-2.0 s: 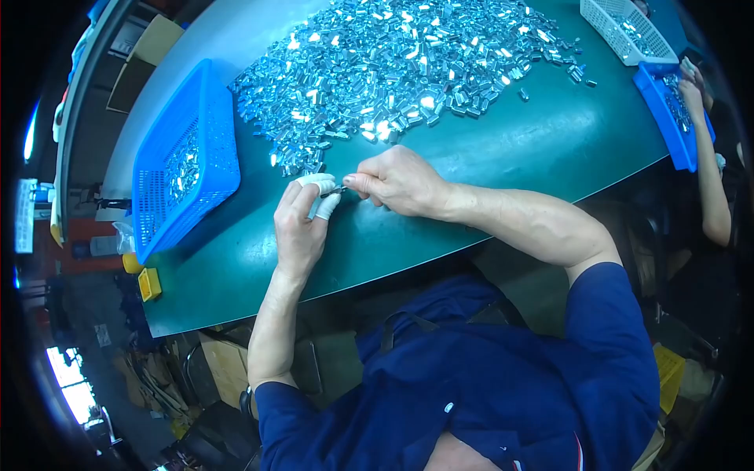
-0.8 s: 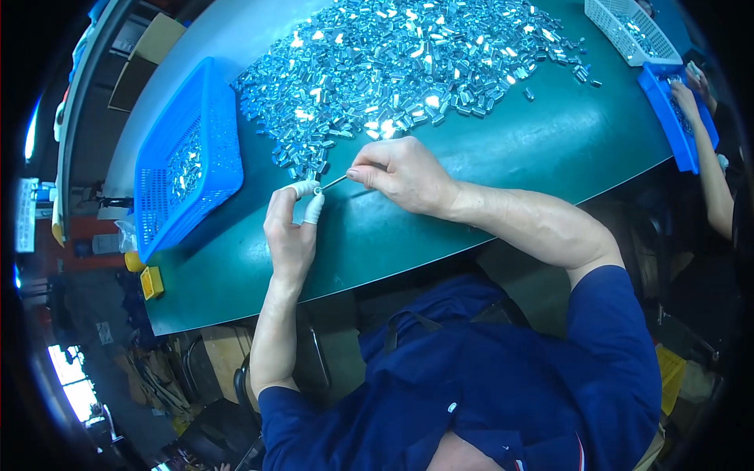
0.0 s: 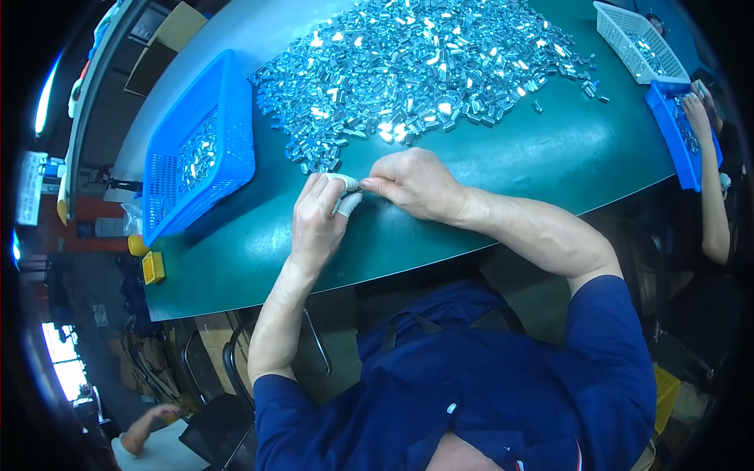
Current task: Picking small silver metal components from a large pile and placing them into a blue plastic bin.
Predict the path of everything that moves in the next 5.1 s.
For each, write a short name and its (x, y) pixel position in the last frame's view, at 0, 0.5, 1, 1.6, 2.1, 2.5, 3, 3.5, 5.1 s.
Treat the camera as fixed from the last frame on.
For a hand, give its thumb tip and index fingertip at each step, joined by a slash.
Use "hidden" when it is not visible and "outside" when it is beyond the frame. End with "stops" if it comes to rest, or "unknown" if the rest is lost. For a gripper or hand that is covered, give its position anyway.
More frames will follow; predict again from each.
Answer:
thin metal rod: (360, 187) (360, 186) (356, 169) (353, 170) (359, 179) (381, 189) (384, 186) (389, 176) (362, 152)
small silver metal component: hidden hidden hidden (307, 173) (342, 187) (367, 200) (369, 198) (373, 190) hidden
left hand: (357, 197)/(351, 189) (357, 197)/(348, 188) (252, 185)/(244, 179) (302, 182)/(298, 174) (345, 196)/(337, 188) (374, 205)/(361, 197) (377, 201)/(367, 195) (378, 194)/(370, 191) (194, 165)/(183, 157)
right hand: (368, 185)/(377, 183) (361, 176)/(380, 197) (368, 152)/(382, 179) (370, 160)/(379, 177) (375, 172)/(375, 171) (389, 183)/(388, 183) (382, 179)/(399, 193) (391, 170)/(408, 180) (382, 138)/(386, 166)

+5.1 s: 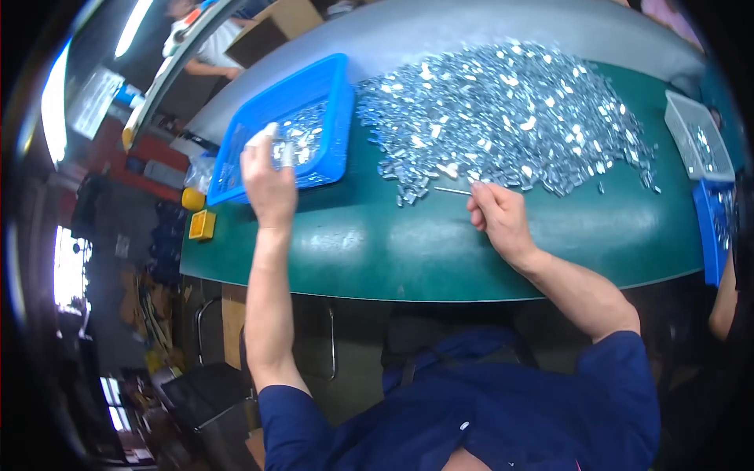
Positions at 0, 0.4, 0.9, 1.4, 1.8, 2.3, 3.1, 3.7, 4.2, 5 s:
thin metal rod: (455, 191) (447, 200) (434, 212) (451, 222) (453, 220) (447, 221) (458, 187) (443, 208) (437, 213) (448, 220)
small silver metal component: hidden (397, 204) (411, 215) (440, 223) (446, 222) (439, 221) hidden hidden hidden hidden
small silver metal component: hidden hidden hidden hidden hidden hidden hidden (404, 218) (415, 207) (439, 221)
left hand: (300, 149)/(292, 138) (394, 215)/(392, 201) (408, 221)/(409, 209) (438, 231)/(439, 215) (445, 230)/(444, 218) (442, 229)/(439, 216) (361, 176)/(358, 159) (402, 230)/(402, 217) (408, 208)/(409, 197) (435, 227)/(435, 213)
right hand: (475, 184)/(471, 209) (470, 195)/(466, 219) (453, 211)/(454, 215) (461, 217)/(458, 222) (459, 215)/(461, 226) (456, 211)/(458, 232) (477, 181)/(475, 207) (461, 203)/(464, 225) (455, 211)/(456, 222) (451, 211)/(454, 231)

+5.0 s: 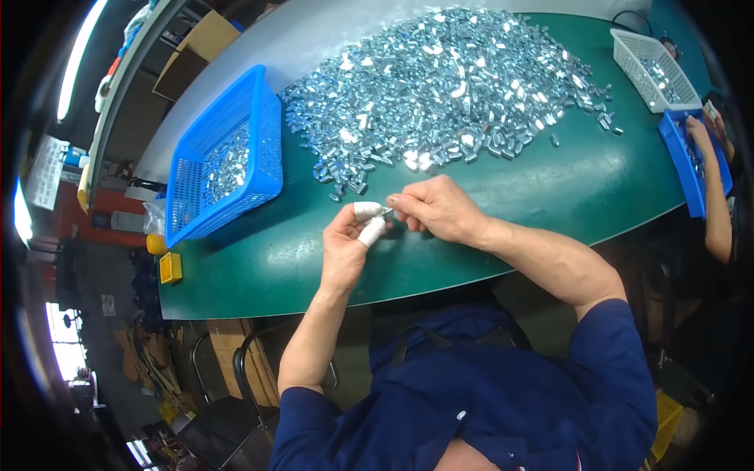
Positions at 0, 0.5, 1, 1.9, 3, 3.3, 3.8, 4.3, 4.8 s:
thin metal rod: (390, 211) (387, 218) (385, 197) (377, 207) (389, 214) (387, 192) (387, 190) (376, 207) (383, 211)
small silver metal component: hidden hidden hidden (359, 217) (379, 217) hidden hidden hidden hidden
small silver metal component: hidden hidden hidden hidden hidden hidden (340, 197) (356, 210) (371, 215)
left hand: (380, 221)/(377, 206) (382, 223)/(385, 216) (337, 211)/(331, 203) (357, 225)/(354, 212) (377, 225)/(375, 215) (281, 198)/(273, 191) (334, 211)/(331, 193) (357, 219)/(354, 208) (371, 223)/(369, 212)
right hand: (391, 201)/(401, 220) (392, 211)/(397, 211) (398, 183)/(411, 214) (393, 202)/(399, 205) (394, 201)/(407, 227) (401, 176)/(412, 209) (401, 177)/(411, 207) (393, 205)/(401, 208) (393, 210)/(403, 210)

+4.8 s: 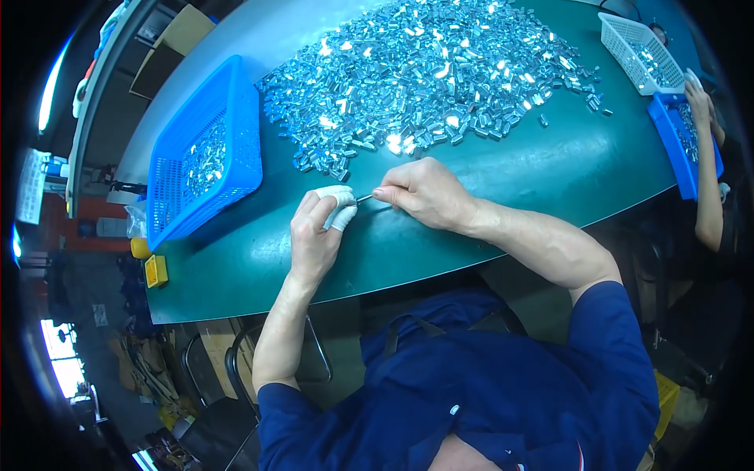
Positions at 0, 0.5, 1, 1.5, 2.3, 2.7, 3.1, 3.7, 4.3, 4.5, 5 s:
thin metal rod: (365, 198) (367, 198) (362, 178) (359, 191) (369, 190) (370, 189) hidden hidden hidden hidden hidden
small silver metal component: hidden hidden hidden (310, 188) (360, 195) (363, 194) (366, 193) (367, 195) (367, 192) (363, 196) (367, 190)
left hand: (353, 211)/(351, 199) (351, 208)/(347, 199) (289, 178)/(286, 162) (306, 196)/(303, 187) (360, 205)/(355, 196) (372, 202)/(366, 190) stops
right hand: (375, 196)/(386, 196) (373, 184)/(390, 212) (377, 167)/(391, 193) (374, 184)/(386, 199) (375, 179)/(388, 195) (372, 179)/(384, 197) (373, 182)/(376, 179) (372, 183)/(386, 185) stops

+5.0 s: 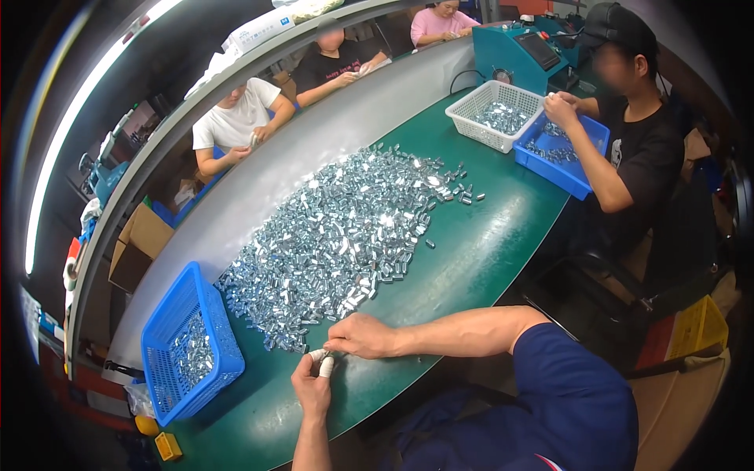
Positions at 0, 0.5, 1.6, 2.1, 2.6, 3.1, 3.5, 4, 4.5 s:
thin metal rod: hidden hidden (314, 346) (316, 352) (325, 356) (324, 353) (323, 351) (322, 348) hidden
small silver metal component: hidden hidden hidden hidden hidden hidden (295, 368) (316, 357) (325, 364)
left hand: (331, 360)/(326, 353) (328, 359)/(326, 353) (208, 350)/(200, 344) (275, 345)/(264, 334) (302, 338)/(296, 334) (289, 349)/(284, 344) (299, 371)/(293, 363) (316, 369)/(313, 361) (327, 372)/(322, 361)
right hand: (328, 346)/(337, 345) (328, 346)/(340, 349) (321, 332)/(335, 344) (323, 339)/(338, 349) (333, 346)/(346, 350) (333, 345)/(338, 344) (332, 343)/(333, 345) (328, 348)/(335, 346) (331, 357)/(338, 356)

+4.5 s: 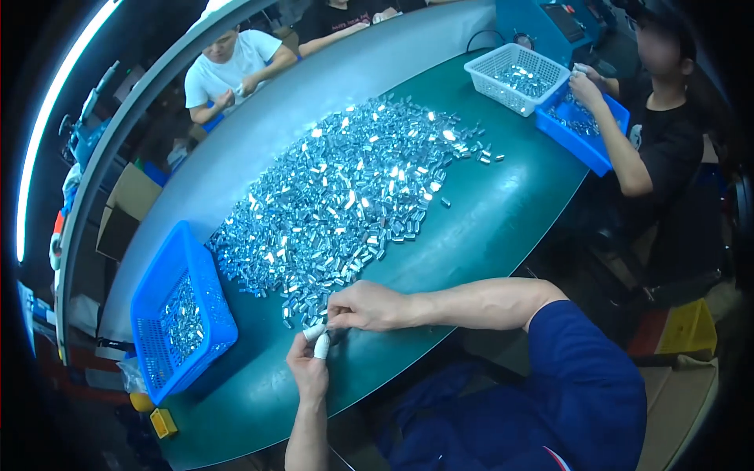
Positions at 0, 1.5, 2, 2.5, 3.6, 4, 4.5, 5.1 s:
thin metal rod: hidden (314, 296) (333, 305) (332, 304) (342, 311) (331, 302) (326, 306) (321, 310)
small silver metal component: hidden hidden (297, 322) (319, 322) (332, 326) hidden hidden hidden
left hand: (326, 338)/(320, 327) (273, 338)/(258, 325) (304, 330)/(294, 324) (323, 330)/(316, 323) (335, 330)/(330, 321) (258, 338)/(249, 331) (281, 319)/(273, 312) (310, 330)/(305, 320)
right hand: (332, 324)/(339, 321) (321, 280)/(340, 299) (340, 290)/(356, 303) (341, 294)/(351, 299) (338, 301)/(358, 313) (338, 284)/(355, 301) (332, 291)/(349, 306) (332, 304)/(340, 308)

